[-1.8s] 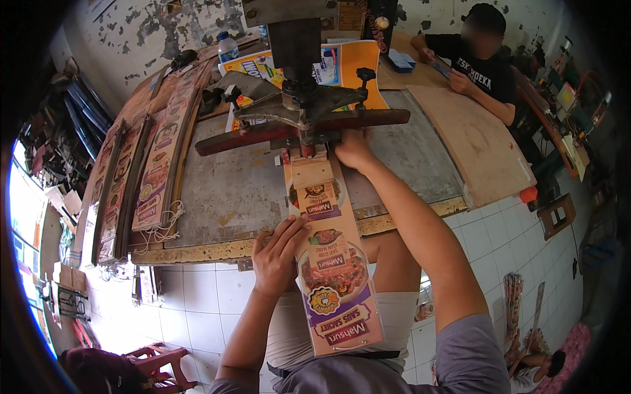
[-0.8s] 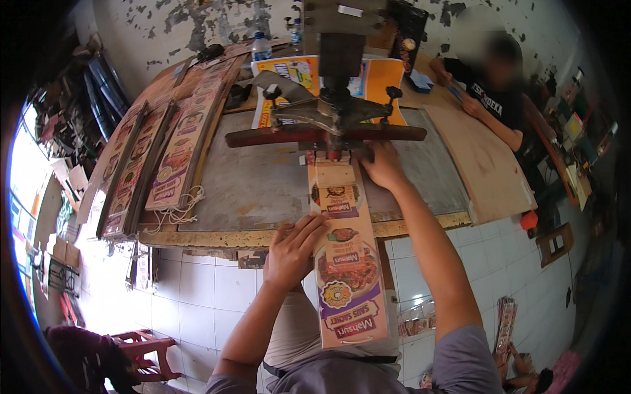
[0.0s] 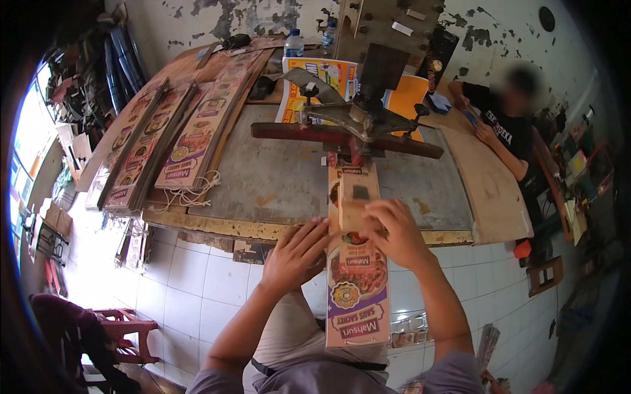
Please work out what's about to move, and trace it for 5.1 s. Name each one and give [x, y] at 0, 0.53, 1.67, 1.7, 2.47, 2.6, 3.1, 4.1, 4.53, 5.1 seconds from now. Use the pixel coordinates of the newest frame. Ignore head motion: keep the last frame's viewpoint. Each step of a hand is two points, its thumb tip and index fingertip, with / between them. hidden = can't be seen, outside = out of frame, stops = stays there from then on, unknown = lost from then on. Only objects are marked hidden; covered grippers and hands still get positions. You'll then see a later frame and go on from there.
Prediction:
small wooden block: [357, 205] [481, 178] [485, 164] stops
left hand: [320, 260]/[332, 236] [256, 243]/[235, 223] unknown
right hand: [368, 233]/[371, 215] [480, 186]/[483, 179] [485, 178]/[489, 167] stops

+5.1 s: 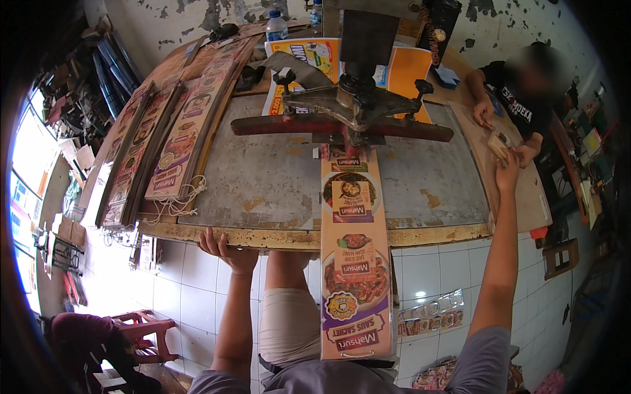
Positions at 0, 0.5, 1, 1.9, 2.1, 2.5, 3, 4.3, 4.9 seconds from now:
long printed Mahsuri sachet display card stack: [355, 252] [355, 252] [355, 252] [355, 252] [355, 252] [356, 252] [355, 251] [356, 223] [358, 239]
small wooden block: [499, 143] [499, 143] [498, 143] [504, 155] stops
left hand: [254, 235]/[224, 233] [253, 237]/[224, 234] [250, 236]/[223, 234] [263, 246]/[242, 234] [315, 254]/[315, 235] [337, 256]/[335, 236] [335, 254]/[334, 237] [334, 259]/[333, 237] [328, 265]/[332, 247]
right hand: [500, 159]/[503, 147] [500, 159]/[503, 147] [499, 160]/[503, 148] [412, 221]/[416, 201] [389, 237]/[388, 218] [380, 244]/[383, 219] [379, 243]/[383, 217] [373, 198]/[376, 175] [380, 218]/[384, 196]

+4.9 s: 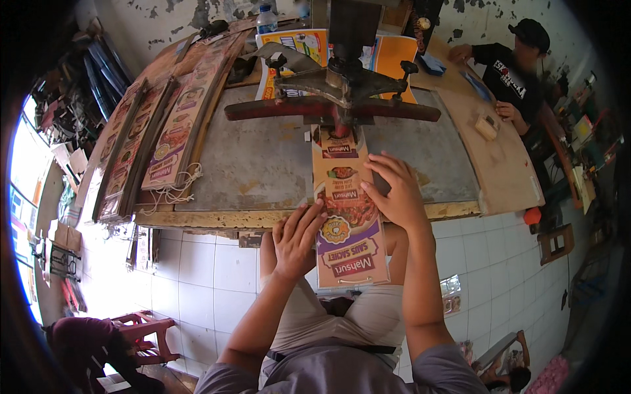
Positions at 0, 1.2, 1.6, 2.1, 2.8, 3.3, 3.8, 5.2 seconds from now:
long printed Mahsuri sachet display card stack: [346, 200] [344, 209] [344, 209] [343, 211] [342, 214] stops
left hand: [320, 233]/[323, 214] [315, 239]/[317, 216] [314, 240]/[317, 217] [315, 242]/[317, 218] [315, 243]/[316, 220] [313, 245]/[315, 222] stops
right hand: [366, 185]/[369, 164] [363, 190]/[368, 166] [362, 191]/[367, 166] [364, 192]/[368, 167] [364, 194]/[368, 170] stops

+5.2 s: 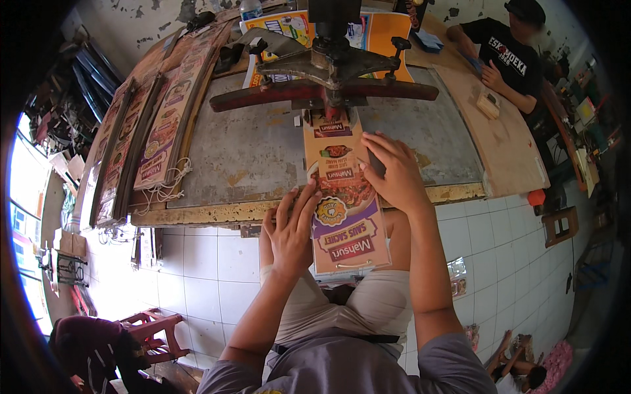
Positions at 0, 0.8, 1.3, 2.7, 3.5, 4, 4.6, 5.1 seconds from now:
small wooden block: [488, 104] [488, 104] [488, 104] [462, 140] [327, 138] [330, 136] stops
right hand: [364, 165]/[366, 140] [365, 167]/[366, 141] [364, 167]/[366, 143] [466, 164]/[468, 142] [342, 160]/[331, 139] [342, 155]/[333, 133] [350, 155]/[346, 137] [351, 153]/[346, 135]

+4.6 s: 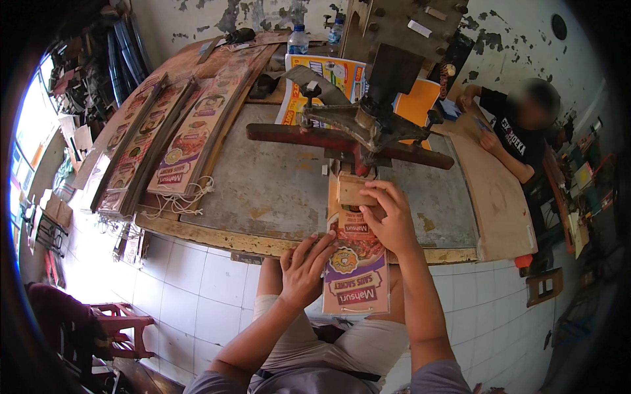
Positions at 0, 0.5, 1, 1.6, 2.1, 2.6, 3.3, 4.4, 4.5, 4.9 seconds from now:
left hand: [328, 263]/[333, 243] [329, 264]/[334, 243] [327, 262]/[332, 242] [321, 260]/[324, 240] [321, 257]/[324, 238] stops
right hand: [364, 209]/[364, 194] [365, 208]/[364, 192] [393, 193]/[396, 187] [375, 203]/[379, 183] [374, 200]/[377, 183] [373, 200]/[378, 182] [372, 179]/[375, 176] [373, 179]/[378, 171] [373, 179]/[376, 170] [371, 182]/[372, 170]

